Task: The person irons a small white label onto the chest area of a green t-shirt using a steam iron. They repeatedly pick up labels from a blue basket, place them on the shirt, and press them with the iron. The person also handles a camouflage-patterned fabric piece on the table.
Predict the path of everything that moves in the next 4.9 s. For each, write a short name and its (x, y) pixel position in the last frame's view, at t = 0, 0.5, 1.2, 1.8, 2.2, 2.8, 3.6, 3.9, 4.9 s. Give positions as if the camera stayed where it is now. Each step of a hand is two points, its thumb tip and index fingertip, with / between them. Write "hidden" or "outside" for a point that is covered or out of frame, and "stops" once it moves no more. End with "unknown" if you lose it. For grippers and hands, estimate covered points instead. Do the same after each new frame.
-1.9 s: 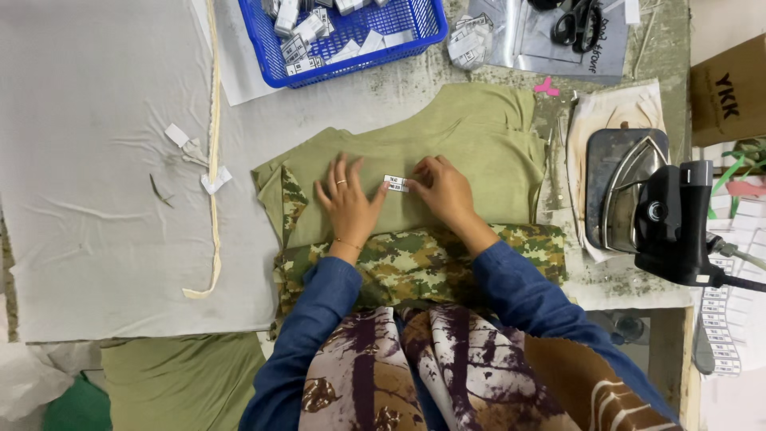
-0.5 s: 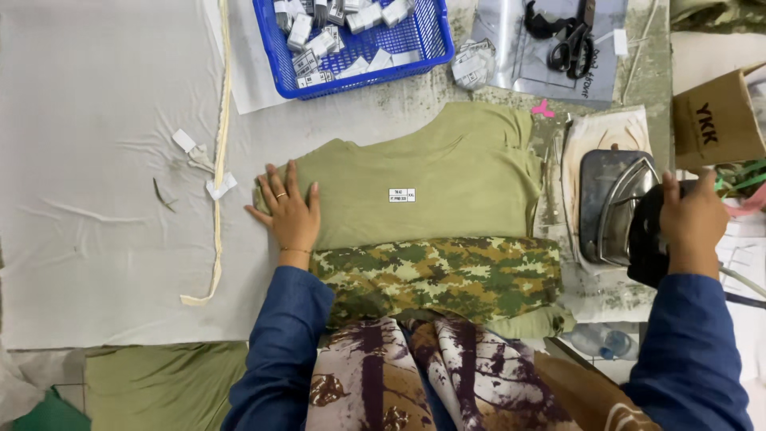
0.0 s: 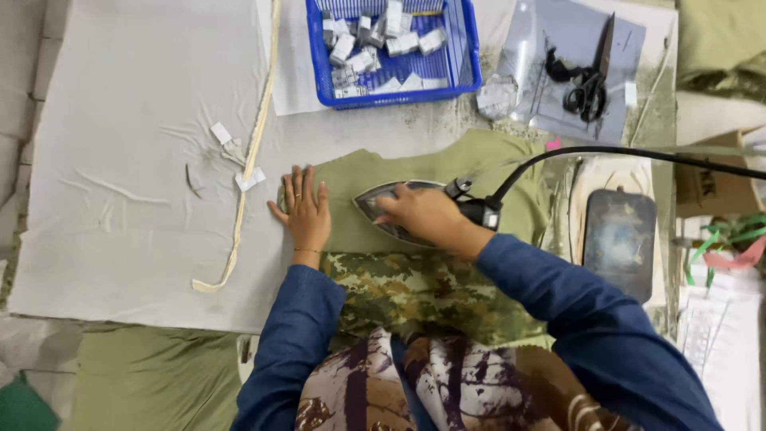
black steam iron: (421, 213) (607, 228) (650, 256) stops
green and camouflage t-shirt: hidden hidden (422, 275) (421, 281) (427, 237) (427, 204) (423, 199) stops
left hand: (322, 186)/(310, 168) (400, 258)/(393, 245) (427, 283)/(411, 277) (361, 278)/(354, 286) (350, 219)/(337, 211) (362, 152)/(351, 150) (397, 193)/(388, 163) (378, 176)/(363, 149) (409, 207)/(409, 199)
right hand: (382, 221)/(384, 203) (609, 177)/(625, 188) (431, 266)/(436, 274) (481, 286)/(484, 290) (512, 243)/(520, 227) (514, 163)/(520, 161) (488, 94)/(500, 77) (498, 81)/(501, 79) (504, 203)/(514, 181)

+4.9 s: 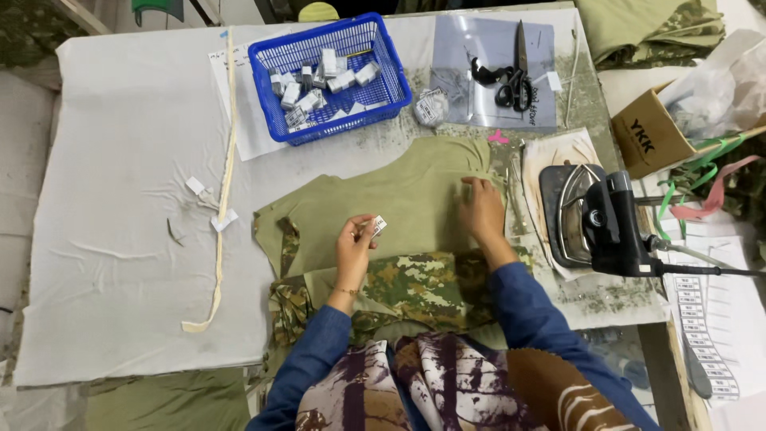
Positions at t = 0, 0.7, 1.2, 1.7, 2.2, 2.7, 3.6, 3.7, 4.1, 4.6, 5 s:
black steam iron: (608, 223) (608, 223) (608, 223) (608, 223) (608, 223) (608, 225) (489, 206) (551, 212) (594, 221) stops
small white printed label: (377, 226) (399, 219) (398, 220) (386, 217) stops
green and camouflage t-shirt: hidden hidden hidden hidden hidden (400, 294) (400, 294) (400, 294) (390, 295) (391, 288) (395, 243)
left hand: (372, 222)/(371, 215) (353, 214)/(325, 198) (374, 222)/(343, 196) (376, 224)/(336, 193) (361, 213)/(331, 194) (305, 214)/(285, 195) (355, 278)/(357, 263) (357, 297)/(354, 280) (308, 250)/(312, 259) (301, 264)/(276, 243) (317, 254)/(309, 243)
right hand: (460, 202)/(465, 181) (397, 221)/(398, 212) (407, 218)/(421, 213) (395, 217)/(414, 212) (433, 204)/(447, 192) (605, 178)/(638, 186) (468, 181)/(481, 169) (541, 169)/(556, 163) (509, 199)/(545, 170) (401, 276)/(385, 264) (479, 218)/(481, 211)

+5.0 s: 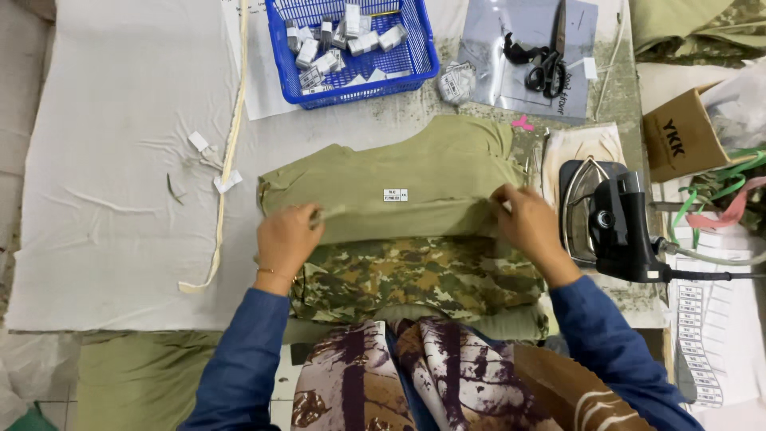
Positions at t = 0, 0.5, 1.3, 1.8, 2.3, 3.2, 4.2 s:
small white printed label: hidden hidden hidden (456, 76) (402, 195) (395, 189) (393, 190)
green and camouflage t-shirt: (405, 224) (404, 202) (396, 187) stops
left hand: (325, 227)/(317, 215) (320, 161)/(316, 159) (356, 171)/(353, 144) (358, 185)/(345, 157) (402, 209)/(395, 207) (380, 199)/(351, 166) (315, 188)/(296, 164)
right hand: (496, 208)/(499, 200) (491, 164)/(491, 157) (451, 177)/(456, 158) (455, 87)/(459, 76) (403, 201)/(411, 199) (410, 196)/(426, 186) (624, 173)/(649, 181)

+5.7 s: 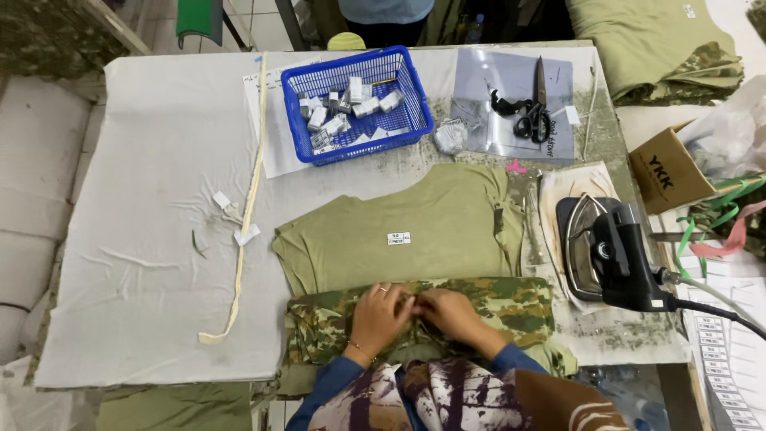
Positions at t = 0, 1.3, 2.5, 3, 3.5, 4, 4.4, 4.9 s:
small white printed label: hidden hidden hidden hidden (464, 134) (385, 229) (378, 235) (408, 245)
green and camouflage t-shirt: (415, 308) (412, 299) (402, 240) stops
left hand: (412, 298)/(405, 296) (342, 320)/(346, 307) (350, 230)/(329, 210) (350, 232)/(330, 211) (361, 236)/(348, 223) (388, 235)/(392, 233) (385, 239)/(386, 241) (400, 248)/(390, 241)
right hand: (415, 311)/(417, 305) (498, 293)/(484, 281) (470, 177)/(478, 160) (456, 141)/(457, 140) (465, 137)/(469, 135) (438, 258)/(454, 245) (462, 214)/(478, 192) (410, 243)/(410, 239)

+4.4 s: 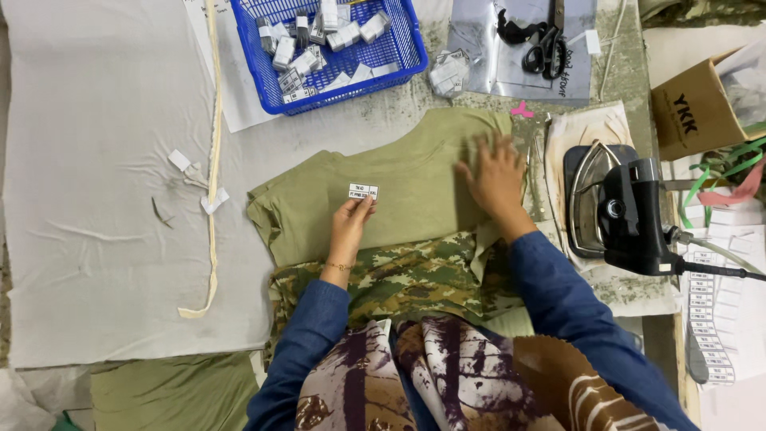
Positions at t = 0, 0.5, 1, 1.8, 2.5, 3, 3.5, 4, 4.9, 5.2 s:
black steam iron: (625, 211) (625, 211) (625, 211) (625, 211) (414, 200) (540, 179) (627, 216) stops
small white printed label: (363, 192) (397, 202) (395, 201) (393, 200) (393, 200) (393, 200) (393, 200) hidden hidden hidden
green and camouflage t-shirt: hidden hidden hidden hidden hidden (411, 274) (411, 274) (406, 206) (393, 198) (393, 198)
left hand: (371, 197)/(372, 198) (388, 208)/(377, 198) (380, 209)/(335, 174) (357, 199)/(325, 174) (285, 199)/(263, 181) (286, 199)/(262, 184) (369, 224)/(359, 202) (312, 213)/(305, 201) (379, 213)/(366, 178) (343, 187)/(321, 164)
right hand: (457, 167)/(476, 139) (399, 199)/(398, 195) (408, 202)/(426, 192) (495, 173)/(521, 163) (381, 220)/(382, 183) (516, 143)/(544, 129) (524, 230)/(535, 190) (512, 150)/(517, 146) (450, 148)/(460, 128) (449, 77)/(462, 54)

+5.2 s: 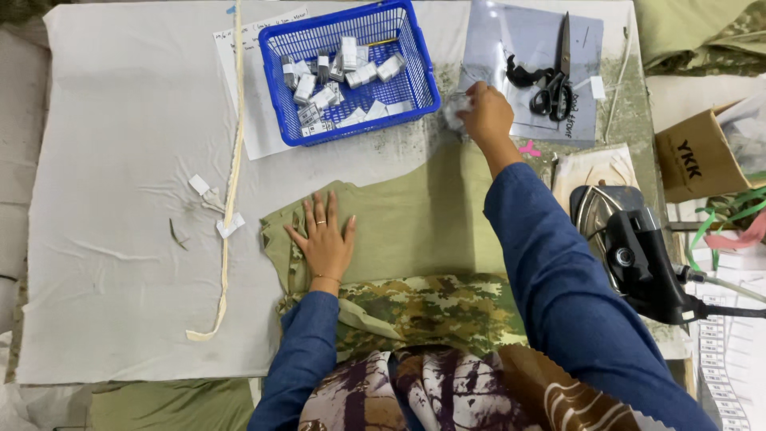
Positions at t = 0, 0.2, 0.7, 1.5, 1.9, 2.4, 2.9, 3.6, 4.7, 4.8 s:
black steam iron: (631, 257) (631, 257) (631, 257) (631, 257) (631, 257) (631, 257) (635, 259) (406, 234) (624, 249) (624, 249)
small white printed label: hidden hidden (470, 114) (402, 244) (405, 234) (402, 231) (403, 231) (403, 231) (403, 231) hidden
green and camouflage t-shirt: hidden hidden hidden hidden hidden hidden (414, 310) (414, 310) (401, 268) (406, 240)
left hand: (352, 218)/(333, 195) (354, 221)/(334, 197) (394, 232)/(390, 216) (409, 252)/(405, 237) (391, 243)/(352, 208) (389, 239)/(347, 204) (315, 226)/(289, 204) (301, 230)/(284, 214) (329, 291)/(329, 274) (321, 245)/(312, 233)
right hand: (458, 117)/(471, 96) (472, 106)/(473, 103) (474, 113)/(476, 110) (414, 241)/(412, 231) (421, 235)/(435, 222) (417, 232)/(435, 222) (628, 213)/(662, 226) (369, 247)/(379, 212) (476, 272)/(468, 256) (486, 227)/(489, 215)

